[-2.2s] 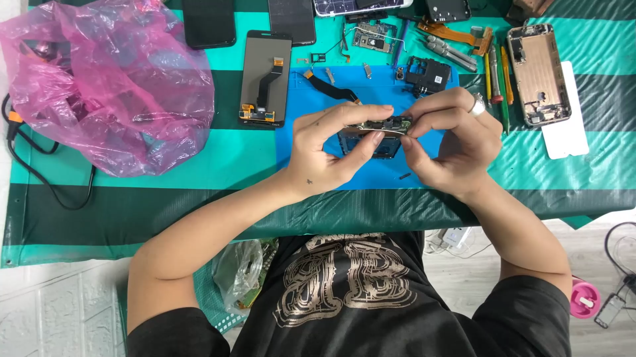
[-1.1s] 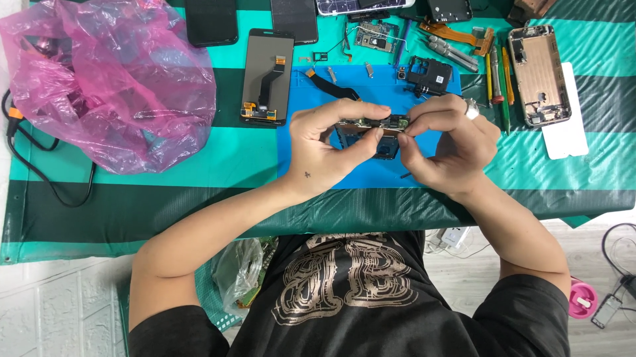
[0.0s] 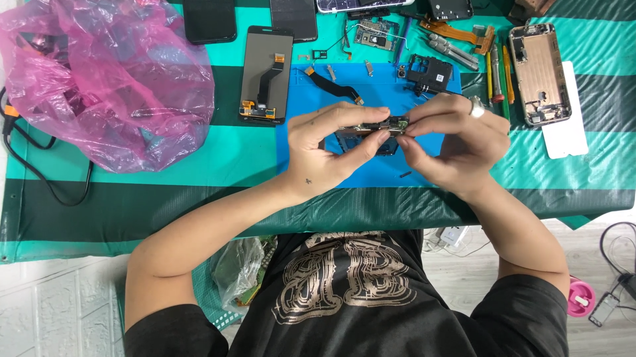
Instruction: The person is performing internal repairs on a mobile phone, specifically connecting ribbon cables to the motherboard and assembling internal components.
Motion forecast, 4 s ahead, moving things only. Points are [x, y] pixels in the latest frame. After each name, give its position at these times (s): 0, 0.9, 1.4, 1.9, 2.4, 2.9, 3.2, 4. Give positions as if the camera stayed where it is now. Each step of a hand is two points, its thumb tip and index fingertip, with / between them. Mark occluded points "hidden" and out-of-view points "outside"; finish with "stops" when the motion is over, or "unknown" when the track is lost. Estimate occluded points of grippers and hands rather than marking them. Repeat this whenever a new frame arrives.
opened phone frame with circuit board: [371, 133] [372, 130] [378, 131] [392, 125] [393, 124] [377, 135] [370, 138] [359, 133]
left hand: [387, 131]/[389, 108] [383, 129]/[385, 113] [382, 130]/[383, 120] [381, 131]/[386, 121] [381, 131]/[387, 120] [386, 132]/[383, 122] [383, 133]/[382, 125] [382, 129]/[372, 117]
right hand: [397, 132]/[411, 133] [400, 123]/[404, 130] [402, 121]/[398, 126] [403, 131]/[400, 127] [403, 128]/[400, 123] [397, 128]/[396, 131] [398, 124]/[404, 126] [398, 127]/[387, 126]

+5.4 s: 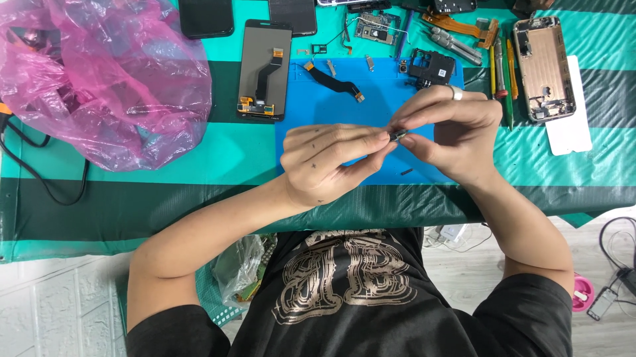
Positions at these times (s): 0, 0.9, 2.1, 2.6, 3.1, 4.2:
opened phone frame with circuit board: [396, 136] [397, 137] [399, 135] [403, 134] [394, 106] [392, 109]
left hand: [389, 141]/[389, 137] [388, 144]/[390, 138] [389, 142]/[392, 135] [392, 139]/[395, 131] [436, 318]/[437, 320] [473, 352]/[465, 350]
right hand: [393, 137]/[402, 125] [396, 138]/[399, 127] [394, 137]/[401, 130] [398, 132]/[405, 126] [431, 86]/[438, 79] [428, 87]/[437, 82]

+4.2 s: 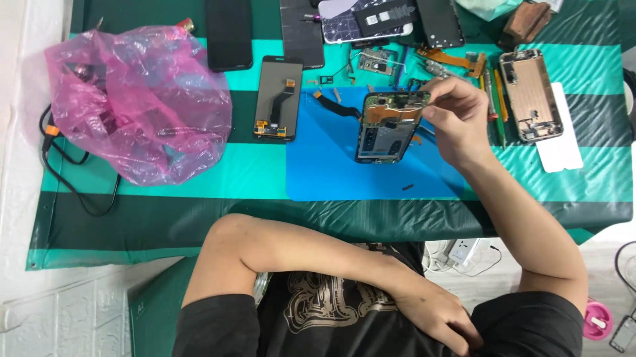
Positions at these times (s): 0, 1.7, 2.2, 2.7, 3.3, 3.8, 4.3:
opened phone frame with circuit board: [390, 127] [391, 130] [389, 128] [402, 124] [371, 129] [381, 129] [376, 132]
right hand: [421, 108]/[429, 104] [423, 112]/[433, 108] [420, 111]/[431, 107] [436, 104]/[445, 98] [400, 121]/[410, 112] [384, 130]/[401, 99] [391, 131]/[402, 110]

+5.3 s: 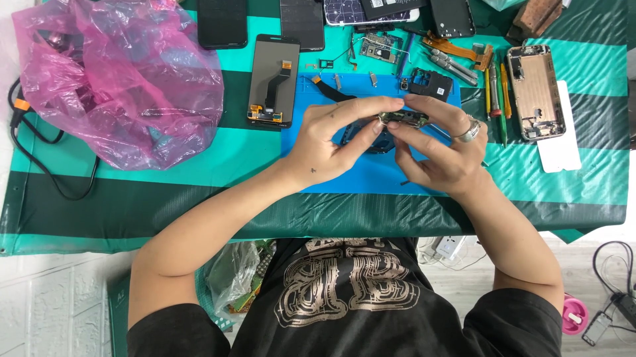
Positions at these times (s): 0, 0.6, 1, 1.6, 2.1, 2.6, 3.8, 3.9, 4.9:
left hand: [381, 119]/[401, 98] [383, 122]/[406, 92] [380, 122]/[403, 100] [380, 123]/[404, 106] [379, 127]/[402, 113] [386, 128]/[403, 111] [391, 130]/[399, 110] [394, 131]/[399, 111] [392, 126]/[400, 113]
right hand: [404, 129]/[389, 127] [402, 128]/[385, 125] [404, 129]/[386, 128] [406, 126]/[397, 133] [396, 135]/[416, 128] [403, 135]/[421, 116] [401, 131]/[411, 117] [401, 130]/[410, 117] [402, 124]/[404, 117]

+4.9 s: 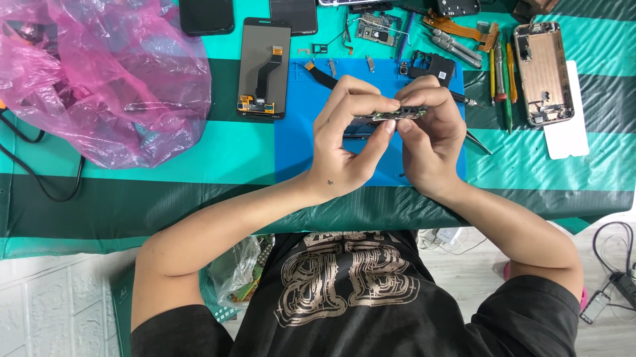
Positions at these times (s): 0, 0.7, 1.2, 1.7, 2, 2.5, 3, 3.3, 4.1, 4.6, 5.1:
left hand: [390, 118]/[398, 105] [388, 124]/[407, 101] [382, 121]/[403, 101] [381, 119]/[405, 105] [379, 120]/[403, 102] [376, 120]/[402, 106] [366, 122]/[399, 108] stops
right hand: [401, 114]/[403, 107] [403, 115]/[408, 105] [393, 121]/[399, 105] [389, 121]/[396, 108] [389, 121]/[397, 108] [389, 124]/[397, 112] stops

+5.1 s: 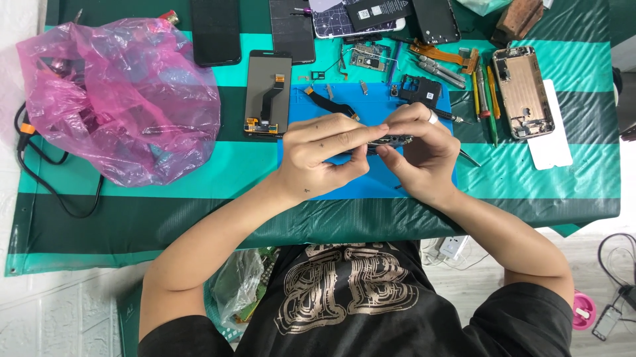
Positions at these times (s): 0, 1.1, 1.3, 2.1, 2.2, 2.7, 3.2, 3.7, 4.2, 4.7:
opened phone frame with circuit board: [379, 142] [379, 143] [377, 142] [370, 123] [368, 124] [363, 127] [371, 114] [362, 111] [340, 114] [319, 101]
left hand: [361, 137]/[385, 131] [364, 137]/[385, 128] [362, 136]/[384, 124] [359, 120]/[378, 103] [360, 119]/[377, 103] [364, 124]/[374, 109] [366, 125]/[361, 95] [359, 111]/[351, 76] [337, 94]/[326, 77] [303, 81]/[298, 59]
right hand: [379, 144]/[385, 132] [378, 145]/[385, 133] [376, 145]/[383, 131] [377, 123]/[375, 116] [377, 121]/[375, 115] [370, 129]/[369, 123] [387, 104]/[385, 105] [420, 71]/[420, 73] [409, 102]/[413, 99] [400, 144]/[398, 139]

